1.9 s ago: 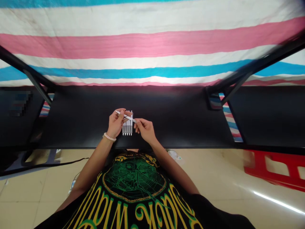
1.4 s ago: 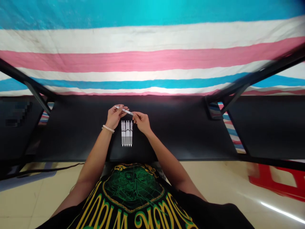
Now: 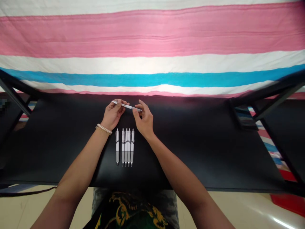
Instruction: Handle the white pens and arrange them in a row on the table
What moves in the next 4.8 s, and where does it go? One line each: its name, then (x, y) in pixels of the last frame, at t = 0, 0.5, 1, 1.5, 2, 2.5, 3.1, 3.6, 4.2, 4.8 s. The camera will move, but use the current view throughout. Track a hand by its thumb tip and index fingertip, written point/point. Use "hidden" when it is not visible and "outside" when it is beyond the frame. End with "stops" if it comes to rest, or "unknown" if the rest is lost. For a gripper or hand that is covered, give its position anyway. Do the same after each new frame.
left hand: (121, 99)/(121, 102) (120, 99)/(119, 100) (121, 99)/(120, 101) (122, 100)/(122, 101) (117, 97)/(119, 99) (114, 96)/(116, 98) (122, 99)/(122, 100) (120, 98)/(121, 100) (120, 98)/(121, 100) (117, 96)/(119, 99)
right hand: (135, 109)/(136, 102) (135, 108)/(133, 107) (132, 110)/(133, 104) (131, 110)/(131, 107) (136, 110)/(131, 107) (137, 108)/(131, 107) (135, 110)/(134, 108) (135, 109)/(137, 105) (134, 109)/(137, 106) (131, 111)/(132, 110)

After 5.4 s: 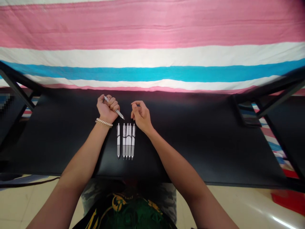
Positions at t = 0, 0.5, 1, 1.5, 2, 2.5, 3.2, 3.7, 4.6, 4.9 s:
white pen with grey grip: (114, 107) (115, 110) (122, 104) (134, 105) stops
white pen with grey grip: (133, 141) (133, 141) (133, 141) (133, 141) (133, 141) (133, 141) (136, 142) (126, 117) (124, 111) (124, 111)
left hand: (102, 92)/(108, 100) (105, 92)/(109, 100) (104, 87)/(122, 92) (105, 89)/(114, 91) (113, 92)/(110, 99) (115, 93)/(110, 101) (116, 97)/(110, 106) (122, 109)/(125, 103) (119, 103)/(119, 102) (119, 103)/(118, 102)
right hand: (133, 104)/(132, 105) (133, 104)/(132, 107) (126, 114)/(123, 112) (131, 112)/(129, 111) (133, 114)/(130, 113) (136, 127)/(138, 122) (136, 150)/(134, 150) (129, 128)/(132, 122) (133, 119)/(131, 115) (133, 120)/(131, 116)

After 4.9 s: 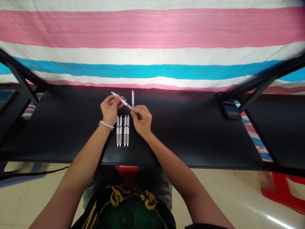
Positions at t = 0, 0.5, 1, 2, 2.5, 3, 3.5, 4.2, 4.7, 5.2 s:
right hand: (132, 110)/(130, 108) (132, 110)/(131, 107) (134, 110)/(130, 106) (135, 110)/(130, 106) (134, 110)/(130, 106) (133, 110)/(131, 109) (131, 110)/(132, 108) (130, 111)/(130, 109) (130, 111)/(130, 110) (129, 112)/(127, 115)

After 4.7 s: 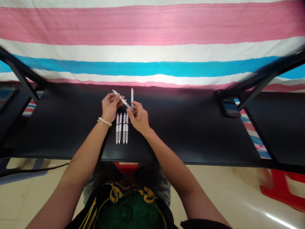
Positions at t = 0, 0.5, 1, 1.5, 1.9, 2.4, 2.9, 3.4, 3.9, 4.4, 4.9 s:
white pen with grey grip: (124, 102) (124, 103) (112, 106) (111, 107) (113, 104) (125, 97) (122, 100) (129, 98) stops
white pen with grey grip: (127, 128) (127, 128) (127, 128) (127, 128) (127, 128) (127, 128) (127, 128) (127, 128) (130, 128) (130, 117) (128, 103)
left hand: (120, 93)/(119, 95) (121, 94)/(119, 95) (99, 88)/(106, 101) (97, 89)/(104, 102) (98, 87)/(109, 97) (127, 99)/(129, 96) (125, 99)/(121, 95) (123, 97)/(123, 98) (124, 98)/(123, 100) (126, 98)/(126, 97) (124, 97)/(122, 96)
right hand: (130, 108)/(129, 107) (128, 109)/(127, 113) (129, 108)/(128, 112) (130, 108)/(128, 113) (126, 112)/(125, 109) (126, 114)/(123, 111) (126, 113)/(125, 113) (126, 121)/(126, 123) (127, 127)/(129, 128) (128, 116)/(132, 114) (132, 106)/(132, 105)

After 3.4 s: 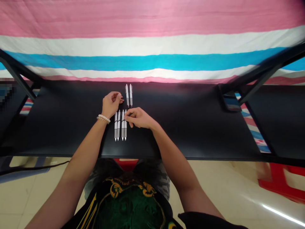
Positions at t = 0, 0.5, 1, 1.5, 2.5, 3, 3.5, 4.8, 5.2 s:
white pen with grey grip: (126, 125) (128, 125) (128, 114) (126, 99) (124, 97) (123, 98) (123, 98) (128, 101) (128, 100)
left hand: (121, 93)/(121, 95) (122, 95)/(121, 97) (124, 95)/(124, 94) (122, 93)/(120, 93) (117, 89)/(114, 91) (117, 89)/(115, 91) (117, 89)/(114, 91) (122, 93)/(121, 93) (123, 93)/(122, 93)
right hand: (124, 118)/(124, 120) (125, 124)/(127, 125) (127, 113)/(130, 110) (130, 102)/(130, 102) (130, 103)/(130, 99) (130, 103)/(129, 100) (131, 105)/(128, 103) (132, 105)/(131, 104) (132, 102)/(132, 104)

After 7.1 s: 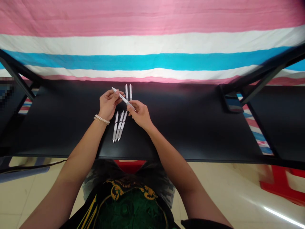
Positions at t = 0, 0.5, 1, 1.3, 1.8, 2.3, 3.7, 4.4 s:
white pen with grey grip: (124, 99) (112, 102) (109, 104) (107, 103) (112, 99) (123, 98) stops
white pen with grey grip: (122, 126) (122, 126) (122, 126) (122, 126) (122, 126) (122, 126) (119, 122) (124, 114)
left hand: (120, 91)/(119, 91) (102, 84)/(110, 91) (97, 87)/(102, 95) (95, 88)/(100, 95) (95, 85)/(103, 92) (105, 86)/(112, 82) (115, 93)/(114, 94) (114, 89)/(115, 91)
right hand: (128, 104)/(127, 107) (130, 103)/(127, 106) (129, 102)/(128, 108) (129, 102)/(128, 108) (129, 104)/(128, 108) (125, 111)/(125, 113) (120, 124)/(119, 120) (124, 116)/(125, 112)

